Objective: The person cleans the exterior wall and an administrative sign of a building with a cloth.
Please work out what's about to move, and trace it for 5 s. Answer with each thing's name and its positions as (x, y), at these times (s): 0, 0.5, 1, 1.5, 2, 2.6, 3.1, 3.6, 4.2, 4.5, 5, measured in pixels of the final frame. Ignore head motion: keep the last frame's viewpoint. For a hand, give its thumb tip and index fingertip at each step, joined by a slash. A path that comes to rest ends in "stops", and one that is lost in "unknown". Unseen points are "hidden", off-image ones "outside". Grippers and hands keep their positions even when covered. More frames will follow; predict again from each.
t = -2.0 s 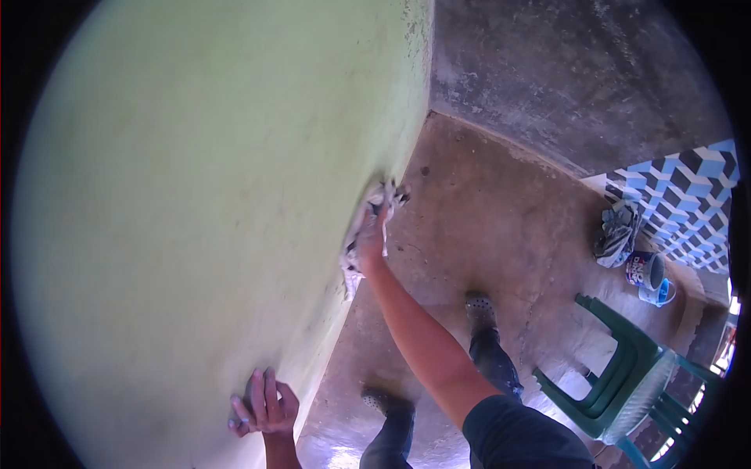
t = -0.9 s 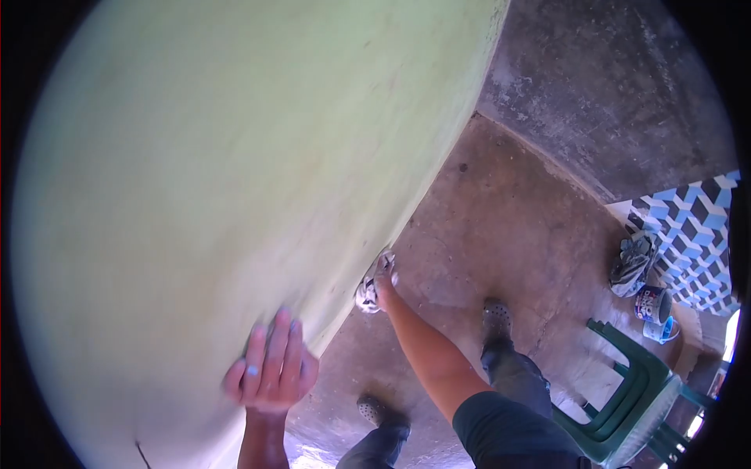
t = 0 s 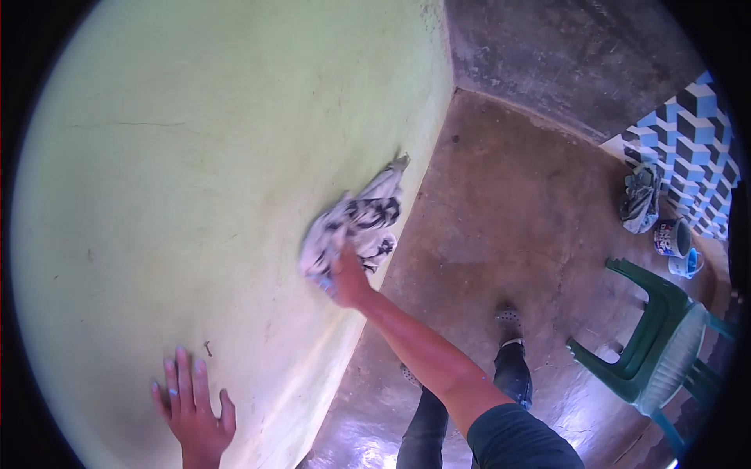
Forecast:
white cloth with black pattern: (352, 230) (330, 262) (362, 259) (261, 359) (192, 387) outside (253, 404) (234, 400) (227, 428) (213, 444) (260, 405)
left hand: (217, 391)/(200, 358) (232, 346)/(223, 317) (235, 346)/(230, 316) (217, 412)/(206, 390) outside outside outside outside outside outside outside
right hand: (316, 273)/(323, 239) (305, 302)/(307, 271) (345, 249)/(367, 241) (232, 387)/(247, 350) (160, 381)/(173, 350) (127, 465)/(94, 441) (237, 377)/(269, 369) (210, 399)/(224, 377) (195, 440)/(205, 415) (197, 447)/(199, 429) (227, 426)/(236, 401)

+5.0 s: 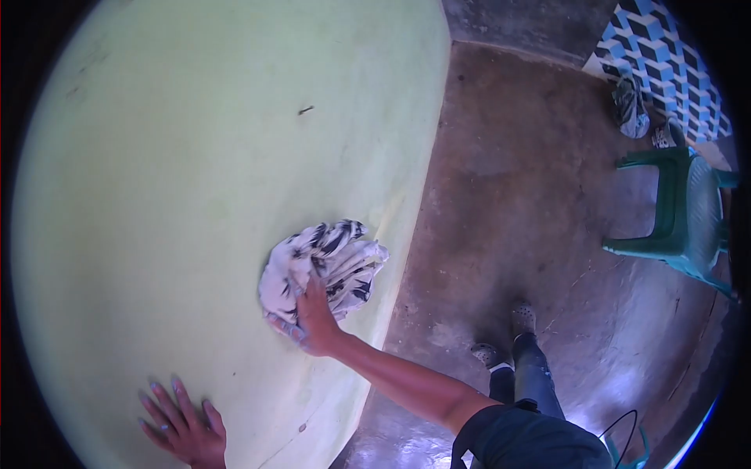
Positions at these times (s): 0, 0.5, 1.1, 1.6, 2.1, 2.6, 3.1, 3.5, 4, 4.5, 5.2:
white cloth with black pattern: (322, 270) (373, 218) (392, 281) (348, 310) (375, 305) (378, 345) (284, 430) outside outside outside outside
left hand: (198, 400)/(170, 378) (302, 310)/(297, 282) (322, 312)/(324, 289) (308, 355)/(308, 336) (293, 387)/(293, 372) (292, 386)/(293, 372) (301, 448)/(260, 452) outside outside outside outside
right hand: (276, 312)/(293, 266) (343, 241)/(366, 208) (381, 268)/(394, 263) (311, 335)/(333, 309) (369, 298)/(371, 288) (375, 330)/(374, 331) (271, 438)/(286, 398) outside outside outside outside

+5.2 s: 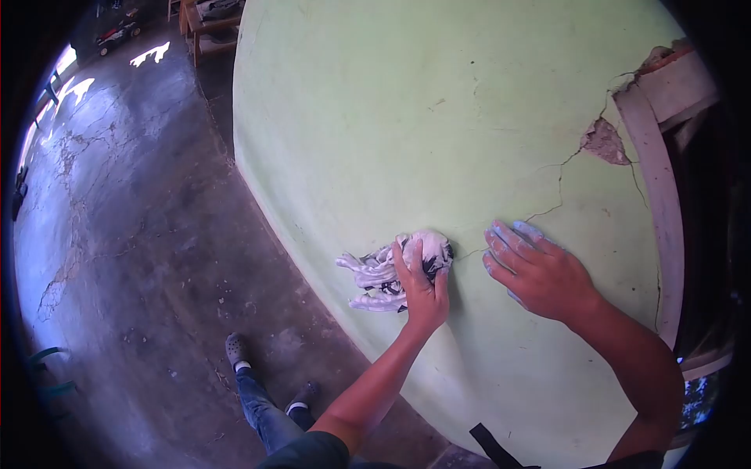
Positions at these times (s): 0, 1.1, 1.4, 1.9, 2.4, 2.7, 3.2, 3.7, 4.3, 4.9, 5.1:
white cloth with black pattern: (405, 267) (343, 259) (363, 269) (346, 254) (303, 220) (327, 240) (304, 243) (268, 157) (281, 153) (239, 93) (237, 126)
left hand: (436, 267)/(409, 238) (357, 252)/(335, 241) (394, 264)/(368, 244) (375, 251)/(349, 235) (315, 207)/(294, 206) (358, 229)/(331, 216) (313, 234)/(298, 237) (287, 148)/(270, 138) (304, 140)/(285, 136) (261, 81)/(245, 73) (251, 113)/(238, 115)
right hand: (507, 273)/(495, 256) (446, 249)/(427, 218) (428, 243)/(404, 216) (400, 235)/(379, 209) (360, 206)/(344, 187) (342, 194)/(328, 178) (324, 187)/(313, 173) (304, 151)/(291, 131) (296, 56)/(285, 46) (260, 43)/(251, 41) (259, 59)/(253, 54)

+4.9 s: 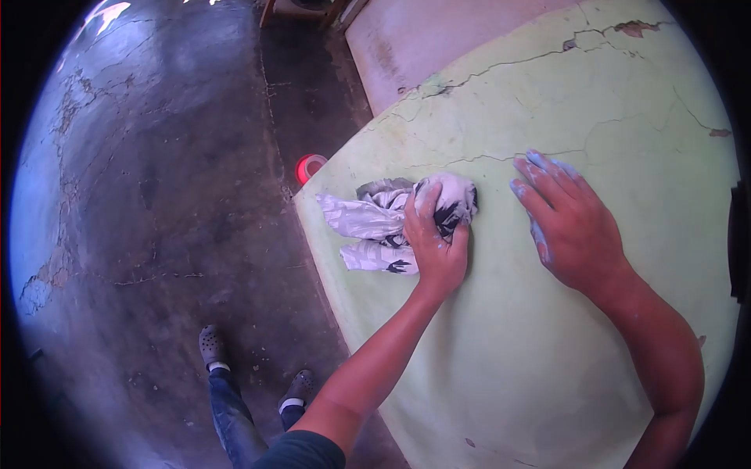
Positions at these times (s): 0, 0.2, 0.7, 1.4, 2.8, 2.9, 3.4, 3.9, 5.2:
white cloth with black pattern: (408, 220) (362, 238) (363, 227) (355, 249) (355, 334) (344, 316) (348, 338) (322, 261) hidden
left hand: (461, 223)/(434, 185) (395, 229)/(365, 212) (401, 213)/(375, 185) (380, 241)/(356, 219) (355, 316)/(339, 318) (345, 299)/(330, 296) (352, 328)/(338, 326) (336, 259)/(318, 249) unknown
right hand: (539, 213)/(521, 184) (504, 218)/(490, 189) (497, 227)/(482, 198) (476, 230)/(461, 209) (484, 227)/(466, 206) (479, 229)/(457, 207) (409, 286)/(393, 267) (396, 279)/(381, 263) unknown

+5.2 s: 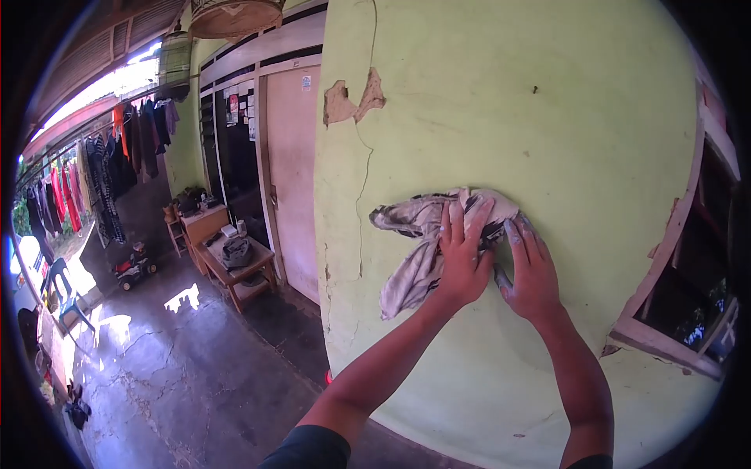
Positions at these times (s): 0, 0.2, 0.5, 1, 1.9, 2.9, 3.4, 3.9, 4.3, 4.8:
white cloth with black pattern: (444, 234) (507, 217) (531, 211) (568, 151) (481, 50) (440, 28) (421, 81) (441, 105) (448, 73) (458, 11)
left hand: (486, 251)/(487, 204) (539, 241)/(539, 183) (548, 233)/(561, 173) (492, 171)/(526, 140) (387, 108)/(394, 82) (359, 75)/(355, 40) (371, 85)/(358, 41) (376, 112)/(359, 43) (377, 102)/(362, 43) (371, 106)/(355, 45)
right hand: (498, 274)/(504, 229) (514, 265)/(553, 210) (511, 213)/(567, 187) (573, 149)/(616, 115) (481, 16)/outside outside (416, 67)/(390, 46) (445, 85)/(437, 59) (428, 38)/(436, 12) outside

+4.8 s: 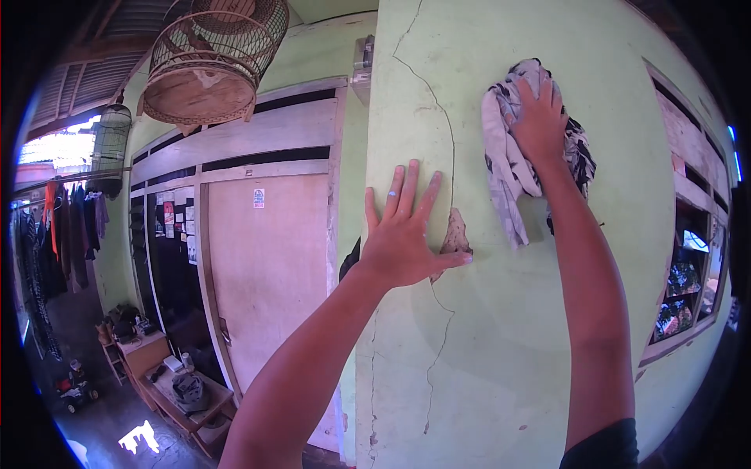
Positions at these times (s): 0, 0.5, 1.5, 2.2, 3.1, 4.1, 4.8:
white cloth with black pattern: (534, 141) (464, 173) (629, 182) (636, 239) (639, 148) (638, 233) (630, 373)
left hand: (465, 263)/(436, 174) (443, 248)/(427, 191) (589, 234)/(596, 193) (599, 219)/(603, 211) (610, 231)/(616, 204) (605, 269)/(608, 223) (589, 361)/(599, 314)
right hand: (503, 111)/(514, 78) (443, 160)/(426, 131) (631, 152)/(640, 128) (631, 230)/(630, 203) (634, 125)/(644, 103) (639, 239)/(642, 197) (631, 373)/(621, 360)

